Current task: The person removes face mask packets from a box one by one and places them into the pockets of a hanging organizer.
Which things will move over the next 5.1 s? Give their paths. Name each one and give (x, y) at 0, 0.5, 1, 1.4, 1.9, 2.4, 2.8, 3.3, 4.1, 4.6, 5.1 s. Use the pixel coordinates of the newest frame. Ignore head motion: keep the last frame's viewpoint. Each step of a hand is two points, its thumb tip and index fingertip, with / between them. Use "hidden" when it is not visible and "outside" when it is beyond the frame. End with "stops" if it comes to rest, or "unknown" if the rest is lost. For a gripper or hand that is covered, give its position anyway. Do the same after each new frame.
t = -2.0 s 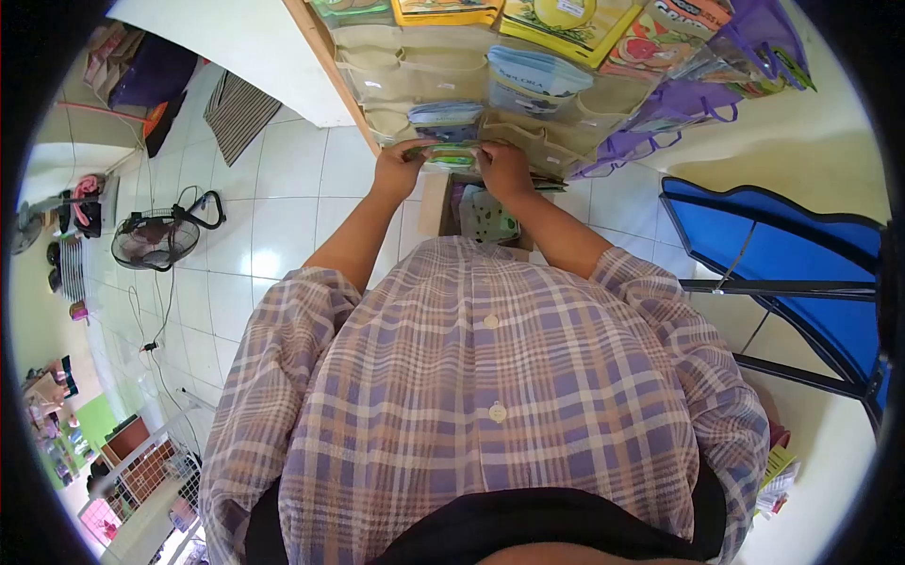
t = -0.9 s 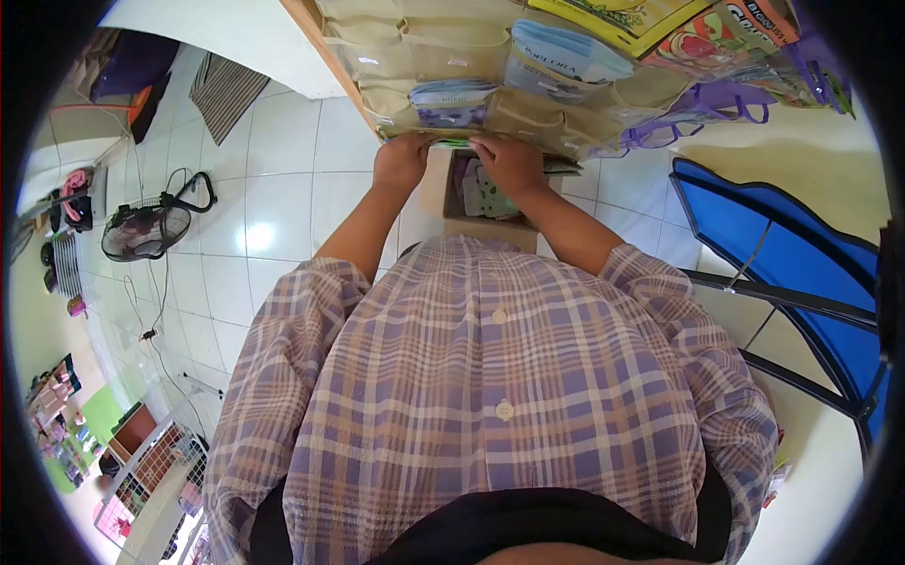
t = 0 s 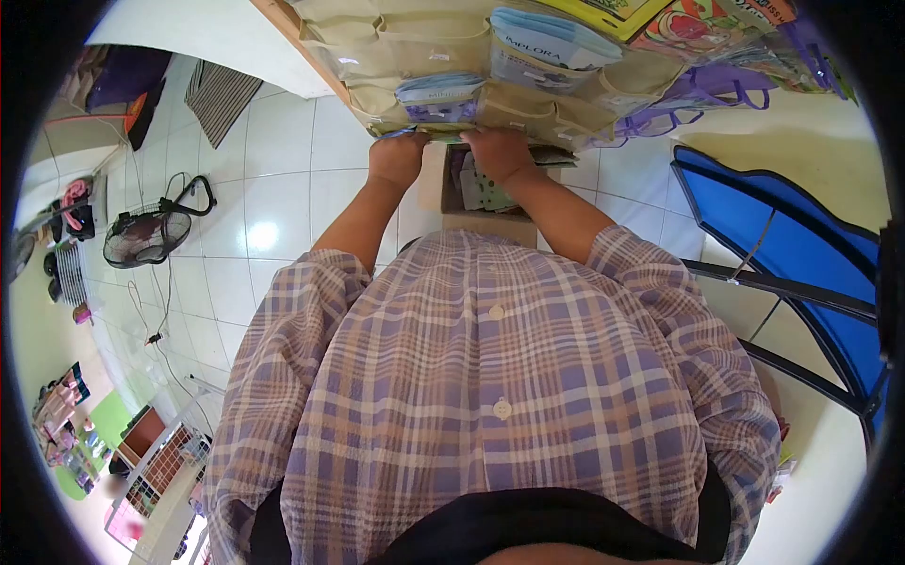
bright green mask packets: (445, 137) (449, 134) (451, 137) (452, 113) (452, 113) (452, 113) (452, 113) (452, 113) (452, 113) (452, 113) hidden
thick stack of avocado mask packets: (485, 188) (485, 188) (485, 188) (485, 188) (485, 188) (513, 184) (500, 184) (516, 184) (542, 157) (542, 155) (511, 127)
left hand: (421, 143)/(425, 138) (417, 140)/(424, 134) (422, 143)/(426, 140) (435, 172)/(439, 155) (471, 264)/(473, 236) (495, 252)/(486, 247) (480, 240)/(477, 238) (498, 218)/(496, 218) (497, 165)/(493, 162) (498, 174)/(495, 184) (454, 78)/(479, 95)
right hand: (471, 145)/(466, 136) (475, 143)/(475, 141) (471, 147)/(472, 146) (498, 181)/(489, 157) (508, 220)/(513, 205) (521, 206)/(539, 185) (500, 226)/(513, 209) (522, 206)/(535, 189) (533, 196)/(534, 187) (534, 176)/(522, 175) (584, 71)/(541, 76)

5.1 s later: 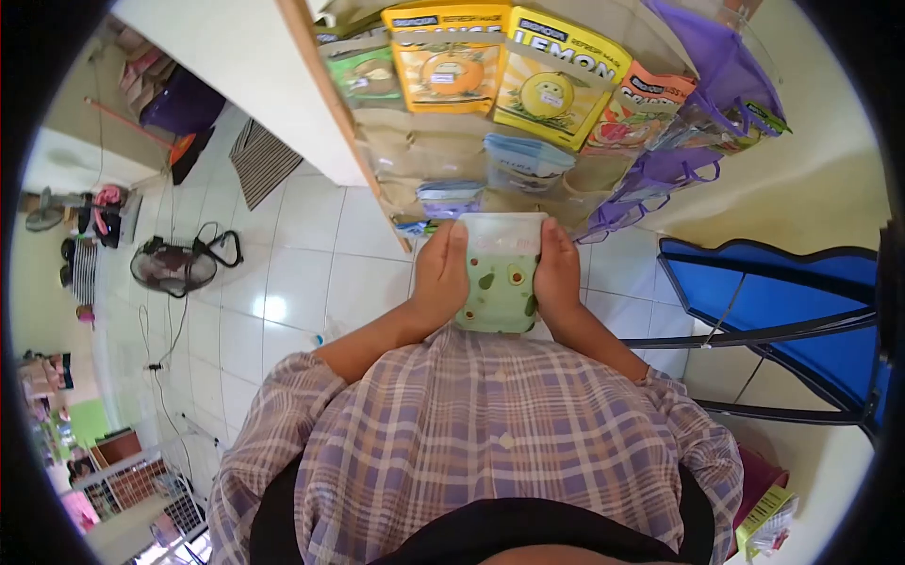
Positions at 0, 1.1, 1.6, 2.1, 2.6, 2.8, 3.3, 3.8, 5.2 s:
thick stack of avocado mask packets: (499, 273) (470, 274) (497, 288) (495, 291) (492, 289) (485, 287) (485, 303) (491, 307) (496, 236)
left hand: (458, 228)/(474, 242) (428, 243)/(448, 253) (459, 242)/(471, 254) (461, 237)/(489, 258) (464, 244)/(468, 246) (475, 252)/(472, 190) (435, 279)/(484, 259) (455, 270)/(484, 268) (477, 223)/(506, 217)
right hand: (553, 221)/(520, 226) (510, 238)/(494, 239) (543, 250)/(520, 251) (546, 258)/(508, 256) (547, 263)/(464, 266) (541, 243)/(448, 266) (545, 259)/(448, 294) (532, 280)/(448, 294) (510, 241)/(517, 230)

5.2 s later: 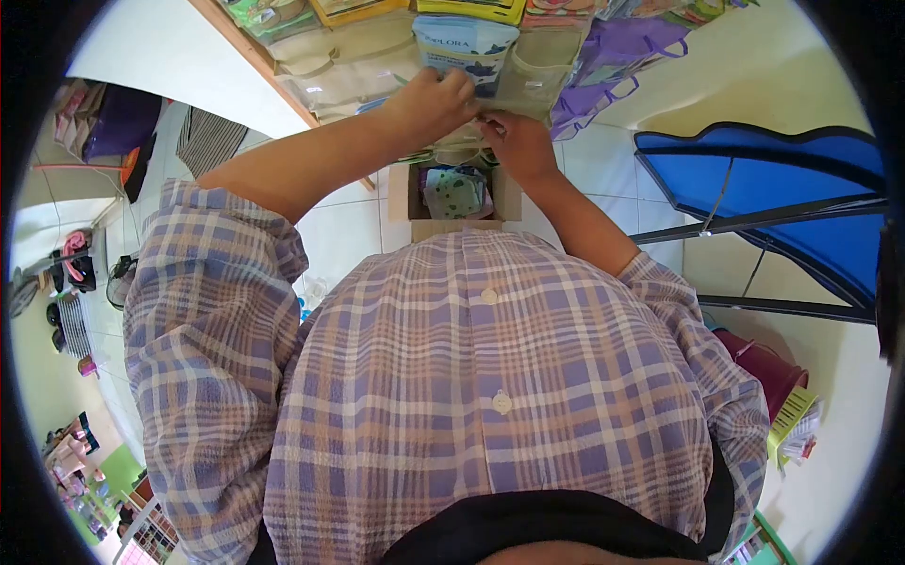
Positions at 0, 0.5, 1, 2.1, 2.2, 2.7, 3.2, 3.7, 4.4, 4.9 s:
thick stack of avocado mask packets: (464, 123) (482, 104) (468, 106) (468, 127) (468, 131) (465, 118) (527, 92) stops
thin stack of avocado mask packets: (455, 192) (455, 192) (455, 192) (455, 192) (455, 192) (455, 192) (455, 192) (483, 229) (479, 249) (475, 211)
open cardboard box: (454, 195) (454, 195) (454, 195) (454, 195) (454, 195) (454, 195) (502, 203) (490, 230) (491, 224) (475, 219)
left hand: (439, 114)/(471, 101) (448, 102)/(481, 87) (424, 85)/(433, 76) (434, 116)/(444, 113) (435, 122)/(445, 117) (438, 245)/(439, 221) (469, 272)/(476, 239) (457, 296)/(460, 281) (461, 311)/(468, 285) (449, 222)/(450, 218)
right hand: (483, 128)/(490, 114) (488, 121)/(501, 111) (489, 119)/(506, 110) (498, 119)/(497, 112) (499, 123)/(497, 118) (500, 123)/(499, 110) (532, 258)/(526, 237) (507, 262)/(497, 248) (499, 258)/(503, 250) (510, 241)/(503, 233)

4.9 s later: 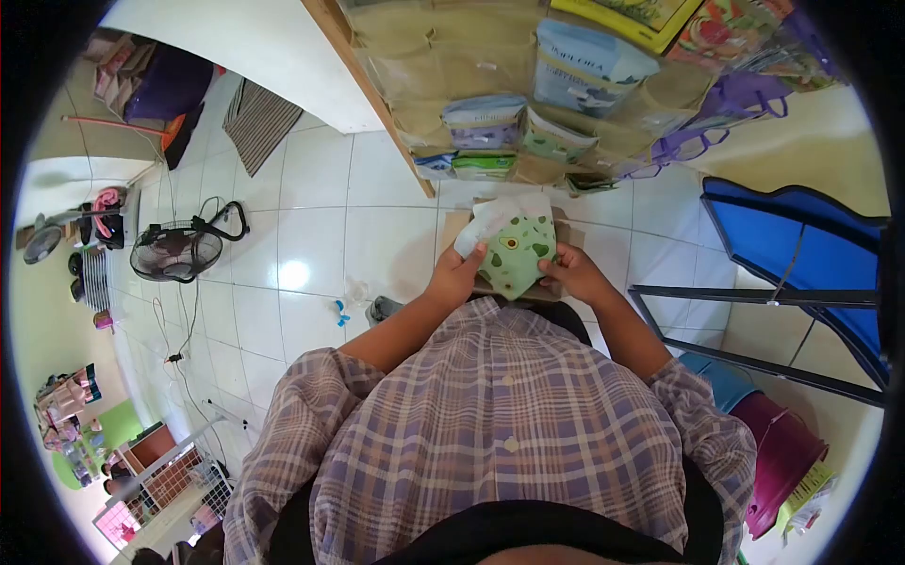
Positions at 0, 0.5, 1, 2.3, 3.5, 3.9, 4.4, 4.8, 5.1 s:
thin stack of avocado mask packets: (512, 246) (504, 237) (504, 213) (509, 246) (534, 138) (531, 133) (527, 136) (536, 146) (534, 152)
left hand: (485, 244)/(486, 236) (485, 197)/(482, 197) (457, 178)/(477, 187) (482, 237)/(486, 243) (499, 126)/(492, 122) (503, 128)/(494, 127) (491, 124)/(477, 124) (503, 129)/(498, 121) (502, 131)/(502, 122)
right hand: (538, 264)/(533, 253) (527, 211)/(526, 188) (549, 163)/(530, 160) (540, 254)/(535, 242) (554, 151)/(561, 154) (563, 149)/(567, 152) (550, 151)/(557, 150) (559, 156)/(567, 152) (568, 148)/(570, 140)

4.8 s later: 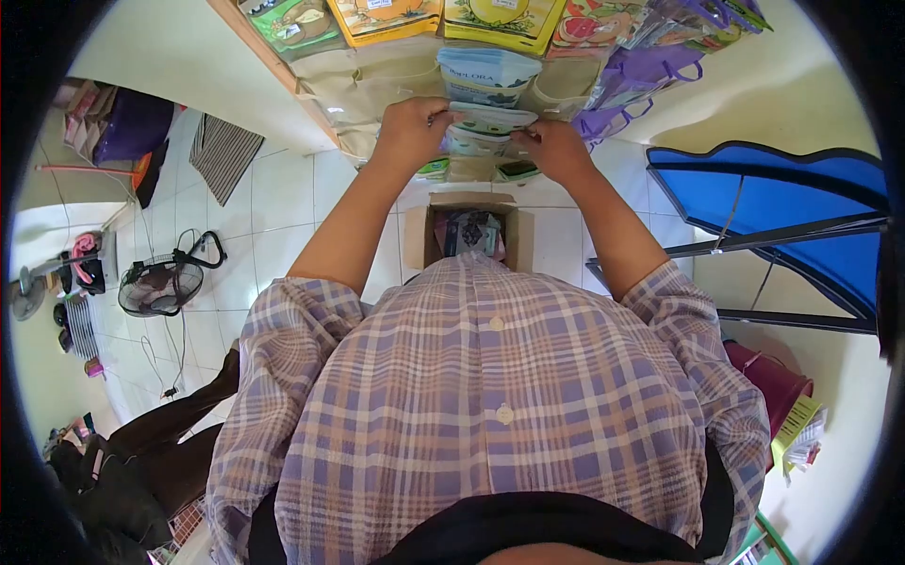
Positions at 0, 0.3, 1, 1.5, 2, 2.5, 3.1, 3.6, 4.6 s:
thin stack of avocado mask packets: (489, 121) (486, 124) (487, 130) (484, 131) (486, 135) (482, 133) (538, 109) stops
blueberry mask packets: (471, 234) (471, 234) (471, 234) (471, 234) (471, 234) (471, 234) (471, 234) (471, 234) (498, 239)
open cardboard box: (470, 233) (470, 233) (470, 233) (470, 233) (470, 233) (470, 233) (470, 233) (493, 235) (507, 249)
left hand: (457, 117)/(452, 111) (456, 118)/(455, 110) (457, 122)/(460, 116) (454, 128)/(464, 119) (451, 140)/(469, 123) (452, 145)/(471, 122) (451, 269)/(453, 256) (458, 315)/(465, 293) (479, 315)/(478, 304)
right hand: (516, 139)/(524, 135) (523, 127)/(524, 119) (517, 135)/(518, 128) (513, 134)/(515, 128) (511, 136)/(512, 130) (509, 142)/(504, 129) (511, 185)/(511, 176) (504, 254)/(503, 238) (510, 262)/(512, 252)

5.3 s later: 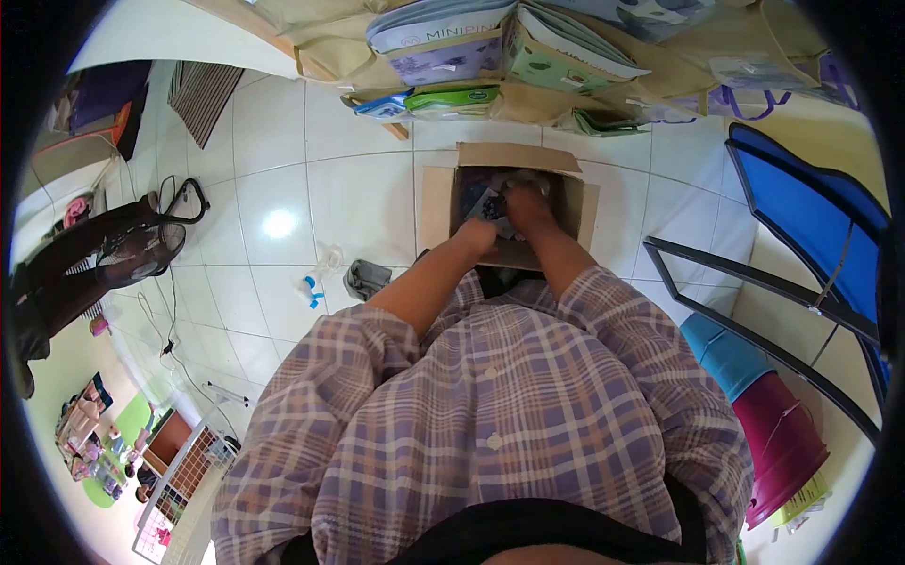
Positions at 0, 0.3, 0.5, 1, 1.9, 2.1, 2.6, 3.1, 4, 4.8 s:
blueberry mask packets: (493, 206) (498, 207) (500, 205) (506, 207) (362, 156) (299, 130) (301, 102) (319, 88) (321, 95) (312, 96)
left hand: (493, 250)/(493, 239) (496, 241)/(490, 233) (496, 198)/(491, 206) (496, 192)/(490, 196) (431, 174)/(434, 171) (367, 136)/(370, 126) (351, 92)/(356, 78) (349, 89)/(352, 86) (336, 96)/(339, 92) (328, 93)/(329, 96)
right hand: (506, 203)/(508, 192) (510, 217)/(512, 200) (510, 208)/(517, 199) (535, 189)/(529, 184) (489, 120)/(488, 132) (453, 139)/(454, 123) (445, 77)/(426, 63) (435, 84)/(442, 77) (405, 111)/(411, 97) (394, 102)/(412, 92)

